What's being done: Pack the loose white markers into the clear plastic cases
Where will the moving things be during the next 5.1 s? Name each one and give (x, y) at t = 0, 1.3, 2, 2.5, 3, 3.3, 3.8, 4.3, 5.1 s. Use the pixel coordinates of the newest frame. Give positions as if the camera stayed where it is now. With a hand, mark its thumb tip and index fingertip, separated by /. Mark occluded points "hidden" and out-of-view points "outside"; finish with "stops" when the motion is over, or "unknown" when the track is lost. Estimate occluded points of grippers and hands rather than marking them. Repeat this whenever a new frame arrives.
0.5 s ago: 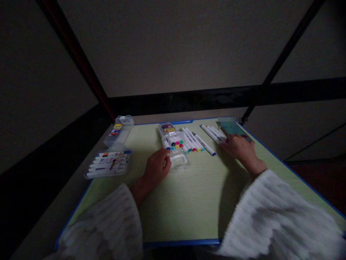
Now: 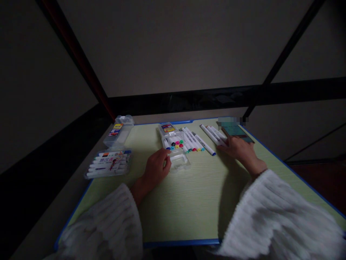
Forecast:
white marker with orange cap: (216, 134) (213, 137) (211, 136) (211, 134) (212, 133) (213, 132) (219, 132) (213, 143) (196, 148)
right hand: (219, 146)/(227, 146) (215, 147)/(223, 150) (218, 142)/(222, 142) (218, 137)/(217, 135) (218, 137)/(215, 132) (218, 134)/(217, 131) (220, 133)/(223, 132) (214, 144)/(226, 140) (199, 154)/(198, 148)

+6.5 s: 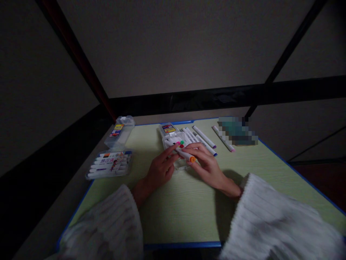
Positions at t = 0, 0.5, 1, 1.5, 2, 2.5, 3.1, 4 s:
white marker with orange cap: (184, 154) (179, 151) (177, 150) (175, 149) (173, 148) (171, 148) stops
left hand: (171, 162)/(183, 157) (169, 159)/(177, 155) (169, 158)/(177, 154) (171, 161)/(180, 156) (168, 158)/(177, 155) stops
right hand: (189, 161)/(181, 151) (188, 162)/(187, 160) (188, 164)/(179, 161) (187, 164)/(177, 162) (184, 168)/(176, 169) (185, 169)/(177, 170) (183, 172)/(174, 170) (183, 172)/(174, 170)

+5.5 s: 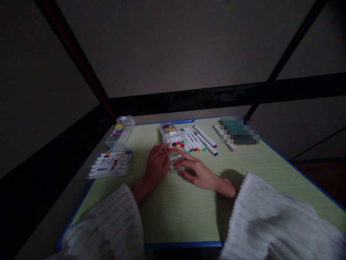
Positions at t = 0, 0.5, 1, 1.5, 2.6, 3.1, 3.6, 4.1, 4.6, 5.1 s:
left hand: (167, 156)/(173, 154) (167, 156)/(174, 153) (167, 156)/(173, 154) (168, 157)/(175, 153) (162, 154)/(167, 144) (161, 154)/(166, 145) (162, 154)/(164, 144) (162, 153)/(164, 144) (163, 150)/(168, 145) (164, 152)/(170, 149)
right hand: (182, 172)/(173, 169) (182, 171)/(173, 169) (182, 171)/(174, 169) (182, 170)/(175, 170) (182, 171)/(174, 172) (183, 171)/(186, 165) (183, 168)/(189, 167) (184, 168)/(185, 163) (184, 171)/(181, 160) (185, 167)/(182, 157)

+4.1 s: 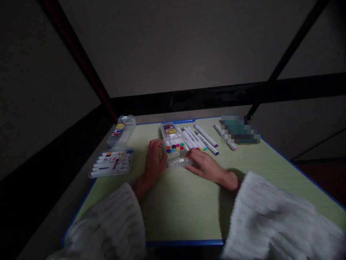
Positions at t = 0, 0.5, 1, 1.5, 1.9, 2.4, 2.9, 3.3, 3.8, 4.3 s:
left hand: (163, 152)/(165, 143) (165, 149)/(169, 144) (165, 151)/(171, 148) (176, 161)/(174, 147) (175, 158)/(174, 148) (175, 158)/(174, 150) (175, 158)/(174, 149) stops
right hand: (185, 167)/(186, 162) (185, 170)/(182, 159) (186, 166)/(183, 156) (185, 161)/(185, 144) (186, 158)/(184, 145) stops

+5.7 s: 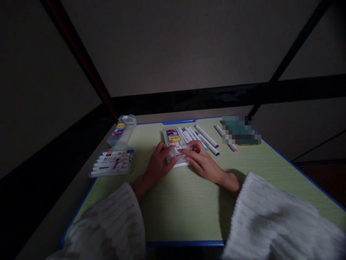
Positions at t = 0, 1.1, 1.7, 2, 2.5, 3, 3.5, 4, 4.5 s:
clear plastic case filled with markers: (176, 145) (169, 138) (166, 137) (166, 137) (158, 135) (151, 134) (142, 132) (139, 130) (138, 130)
left hand: (176, 157)/(177, 148) (166, 148)/(165, 140) (176, 158)/(181, 146) (174, 156)/(180, 145) (167, 151)/(171, 140) (158, 145)/(161, 136) (151, 142)/(153, 133) (146, 142)/(147, 132) (148, 143)/(145, 131)

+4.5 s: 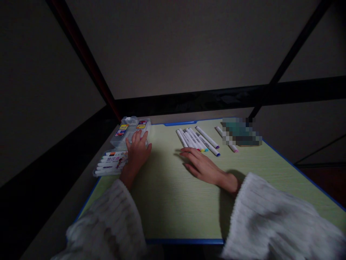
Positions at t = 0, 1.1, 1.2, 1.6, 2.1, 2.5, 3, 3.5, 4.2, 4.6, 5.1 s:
empty clear plastic case: (124, 133) (126, 132) (125, 132) (124, 129) (123, 126) (120, 118) (148, 118) (170, 130) (183, 143) (182, 139) (175, 140)
left hand: (150, 144)/(148, 132) (128, 141)/(117, 138) (129, 141)/(117, 140) (126, 140)/(113, 138) (125, 139)/(109, 131) (123, 138)/(102, 126) (143, 140)/(126, 124) (158, 149)/(147, 131) (164, 157)/(161, 138) (162, 149)/(155, 132) (160, 146)/(153, 131)
right hand: (188, 165)/(178, 156) (187, 166)/(178, 157) (188, 166)/(178, 157) (188, 167)/(178, 158) (188, 167)/(177, 157) (188, 167)/(177, 158) (191, 158)/(185, 146) (201, 144)/(207, 129) (209, 140)/(208, 127) (207, 141)/(209, 126) (196, 147)/(200, 130)

